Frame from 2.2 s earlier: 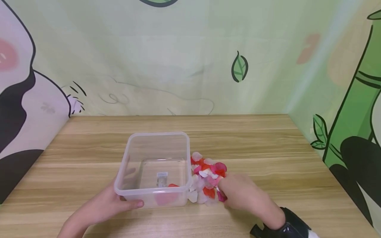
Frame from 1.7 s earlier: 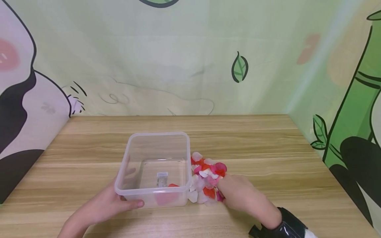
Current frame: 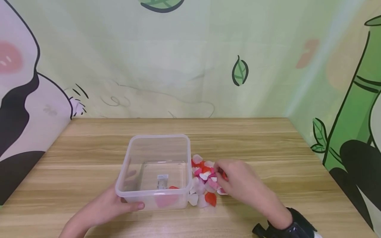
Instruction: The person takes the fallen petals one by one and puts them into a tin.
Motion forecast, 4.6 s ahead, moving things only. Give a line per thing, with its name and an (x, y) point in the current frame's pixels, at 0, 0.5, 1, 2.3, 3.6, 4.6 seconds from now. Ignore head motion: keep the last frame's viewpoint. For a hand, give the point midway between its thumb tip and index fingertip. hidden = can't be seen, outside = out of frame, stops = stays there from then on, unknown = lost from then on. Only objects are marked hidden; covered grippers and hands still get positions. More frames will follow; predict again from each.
bright pink petal: (213, 177) (201, 169) (192, 166) (178, 200) stops
red petal: (211, 198) (211, 198) (211, 198) (211, 198) (209, 197) (214, 185)
right hand: (212, 171) (204, 163) (194, 162) (194, 170) (206, 194) (208, 184)

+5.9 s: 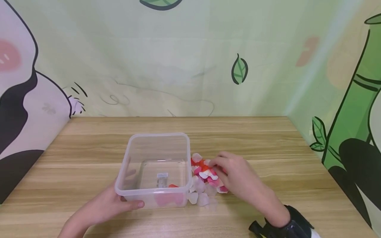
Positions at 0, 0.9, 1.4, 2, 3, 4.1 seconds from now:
red petal: (205, 167) (195, 167) (189, 169) (181, 170) (158, 186) (158, 186)
right hand: (207, 165) (196, 167) (190, 168) (184, 169) (200, 171) (210, 198)

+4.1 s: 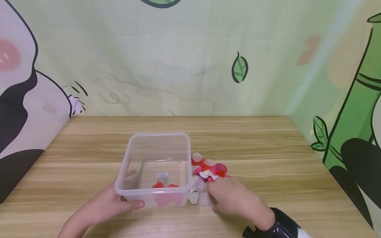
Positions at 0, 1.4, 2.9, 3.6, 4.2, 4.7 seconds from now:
pale pink petal: (210, 190) (216, 188) (181, 171) (178, 181) (172, 188) (172, 188)
right hand: (211, 198) (214, 184) (186, 167) (181, 171) (196, 161) (207, 180)

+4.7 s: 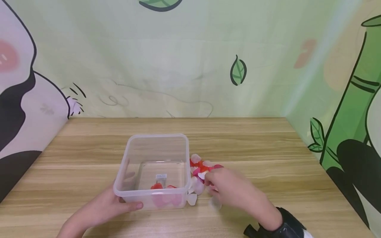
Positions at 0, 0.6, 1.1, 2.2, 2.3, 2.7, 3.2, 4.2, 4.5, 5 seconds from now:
pale pink petal: (216, 203) (216, 203) (213, 205) (209, 184) (206, 180) (200, 169) (192, 166) (176, 165) (167, 179) (167, 179)
right hand: (206, 181) (211, 193) (210, 195) (206, 177) (204, 175) (199, 166) (193, 161) (181, 169) (190, 161) (205, 165)

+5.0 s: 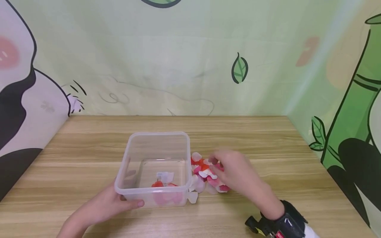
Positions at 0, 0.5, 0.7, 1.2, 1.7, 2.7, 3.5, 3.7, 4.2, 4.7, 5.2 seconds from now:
pale pink petal: (211, 188) (211, 188) (211, 188) (210, 189) (211, 187) (203, 159) (187, 162) (184, 165) (168, 196) stops
right hand: (206, 163) (210, 178) (211, 179) (211, 178) (211, 177) (205, 156) (192, 158) (188, 162) (191, 158) (202, 158) (216, 173)

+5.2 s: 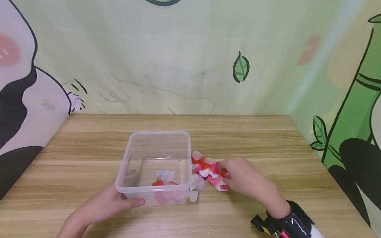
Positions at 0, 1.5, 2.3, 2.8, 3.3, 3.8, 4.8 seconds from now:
magenta petal: (217, 167) (220, 167) (220, 168) (209, 159) (196, 154) (181, 166) (156, 184)
right hand: (217, 172) (224, 176) (221, 167) (209, 159) (197, 156) (187, 164) (205, 162)

